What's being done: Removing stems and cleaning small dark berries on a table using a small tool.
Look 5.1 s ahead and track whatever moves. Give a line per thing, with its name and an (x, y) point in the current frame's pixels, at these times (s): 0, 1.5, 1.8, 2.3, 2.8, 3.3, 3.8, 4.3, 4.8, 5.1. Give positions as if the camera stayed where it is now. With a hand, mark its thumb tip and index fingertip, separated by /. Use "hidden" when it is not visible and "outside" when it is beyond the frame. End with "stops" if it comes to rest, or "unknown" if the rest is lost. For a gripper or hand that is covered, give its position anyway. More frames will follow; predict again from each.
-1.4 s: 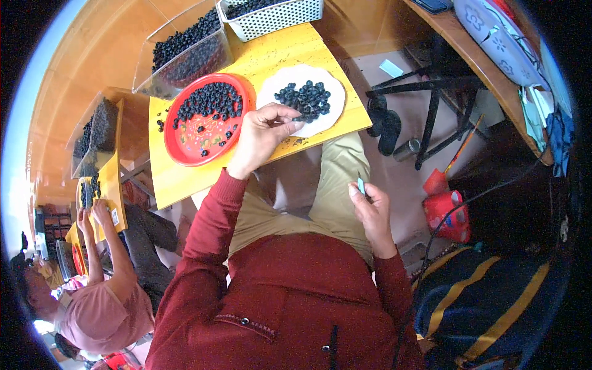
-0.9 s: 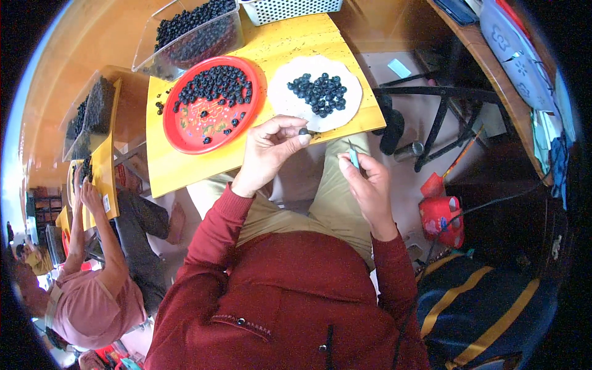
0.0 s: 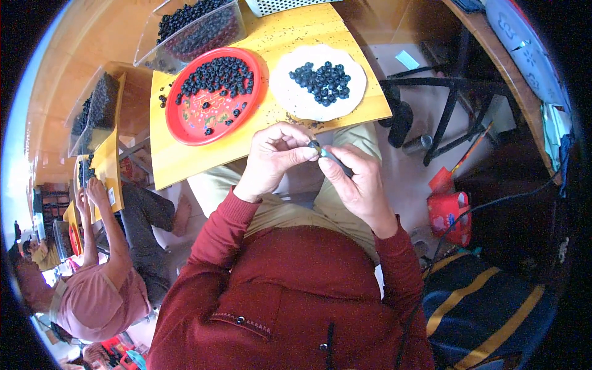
small teal craft knife: (329, 156) (375, 159) (355, 167) (354, 166) (342, 177) (344, 184) (346, 184) (348, 183) (349, 182) (350, 160)
small dark berry: (314, 145) (318, 173) (324, 171) (313, 173) hidden hidden hidden hidden hidden hidden
small dark berry: hidden hidden hidden hidden hidden hidden hidden (323, 117) (302, 121) (306, 141)
left hand: (310, 153)/(304, 141) (313, 181)/(295, 168) (320, 180)/(303, 169) (307, 180)/(294, 168) (232, 104)/(226, 99) (316, 104)/(320, 92) (324, 114)/(324, 105) (320, 123)/(322, 114) (294, 128)/(300, 115) (296, 146)/(301, 134)
right hand: (323, 161)/(324, 151) (372, 163)/(371, 152) (352, 177)/(350, 166) (340, 170)/(339, 182) (332, 181)/(331, 190) (334, 188)/(333, 197) (336, 187)/(335, 197) (337, 187)/(337, 198) (337, 185)/(334, 191) (330, 160)/(324, 159)

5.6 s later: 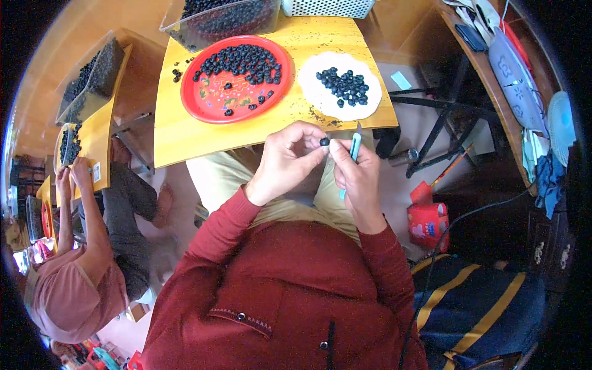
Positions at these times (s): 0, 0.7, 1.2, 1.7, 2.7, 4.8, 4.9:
small teal craft knife: (355, 148) (333, 136) (329, 138) (331, 140) (307, 136) (344, 163) (349, 155)
small dark berry: (325, 142) (309, 138) (299, 137) (303, 142) (276, 133) (325, 163) (326, 169)
left hand: (325, 148)/(323, 137) (305, 147)/(306, 138) (295, 144)/(298, 133) (304, 150)/(303, 139) (275, 143)/(270, 137) (323, 174)/(297, 165) (324, 177)/(297, 167)
right hand: (335, 145)/(329, 145) (320, 137)/(314, 144) (310, 141)/(305, 144) (308, 145)/(304, 143) (293, 139)/(294, 134) (347, 167)/(344, 150) (348, 163)/(345, 147)

